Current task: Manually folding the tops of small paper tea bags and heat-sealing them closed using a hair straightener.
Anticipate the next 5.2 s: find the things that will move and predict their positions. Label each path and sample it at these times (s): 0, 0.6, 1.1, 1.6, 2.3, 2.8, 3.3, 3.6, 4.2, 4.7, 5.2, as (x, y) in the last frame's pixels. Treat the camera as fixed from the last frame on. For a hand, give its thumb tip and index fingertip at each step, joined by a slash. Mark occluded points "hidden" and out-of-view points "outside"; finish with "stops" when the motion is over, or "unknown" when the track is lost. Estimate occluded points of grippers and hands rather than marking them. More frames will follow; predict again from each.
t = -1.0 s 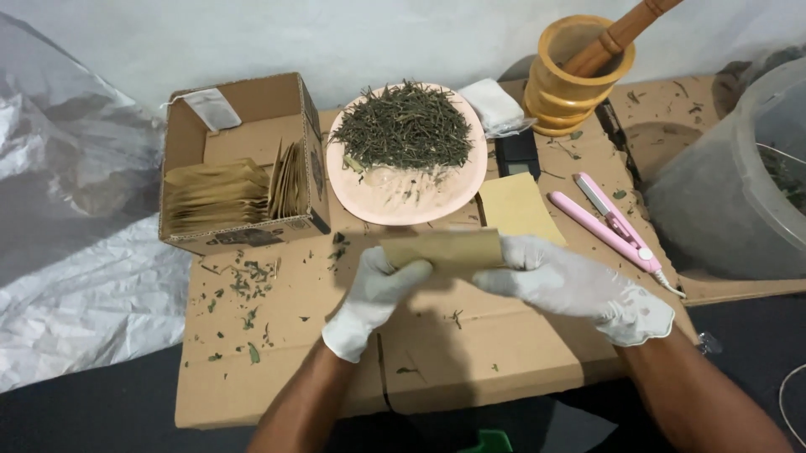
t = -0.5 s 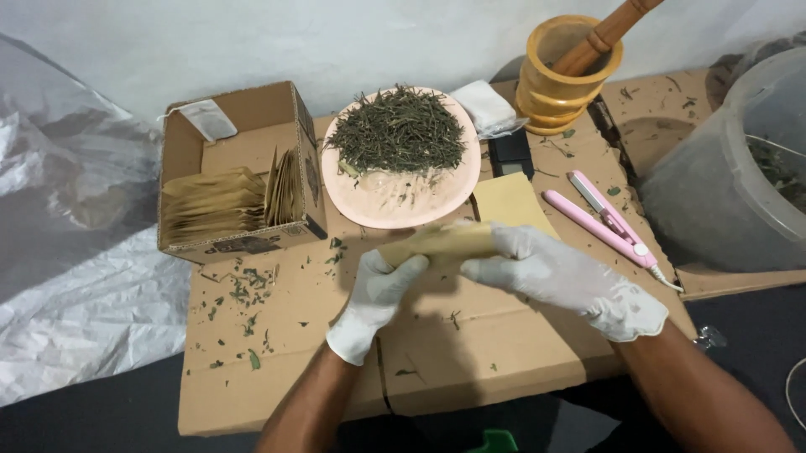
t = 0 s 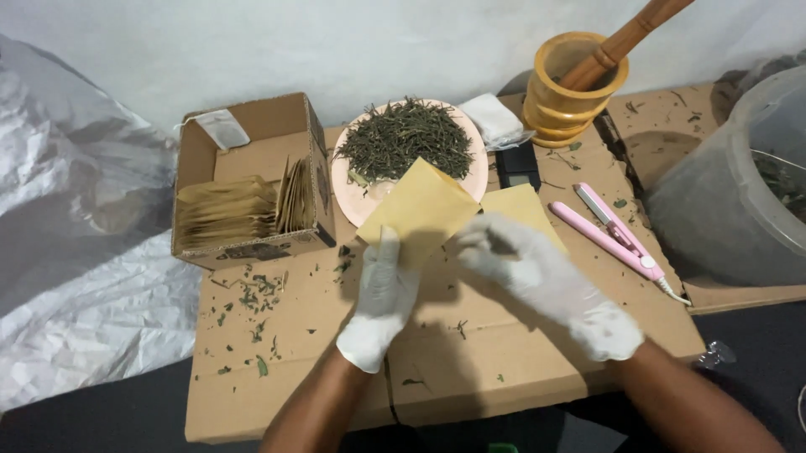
small tan paper tea bag pouch: (419, 211) (470, 233) (470, 259) (468, 275) (467, 283) (459, 289) (463, 290) (465, 296) (467, 300) (463, 290) (458, 282)
left hand: (391, 229)/(406, 219) (472, 261)/(464, 244) (471, 261)/(464, 252) (468, 249)/(462, 250) (454, 245)/(451, 224) (440, 241)/(445, 232) (439, 254)/(447, 246) (436, 258)/(441, 255) (452, 264)/(462, 257) (456, 253)/(460, 242) (447, 242)/(449, 229)
right hand: (454, 263)/(447, 240) (460, 265)/(465, 252) (469, 259)/(470, 261) (464, 263)/(474, 278) (463, 247)/(453, 245) (479, 252)/(461, 239) (483, 259)/(461, 242) (488, 268)/(470, 268) (475, 258)/(496, 266) (473, 258)/(481, 261) (467, 263)/(462, 235)

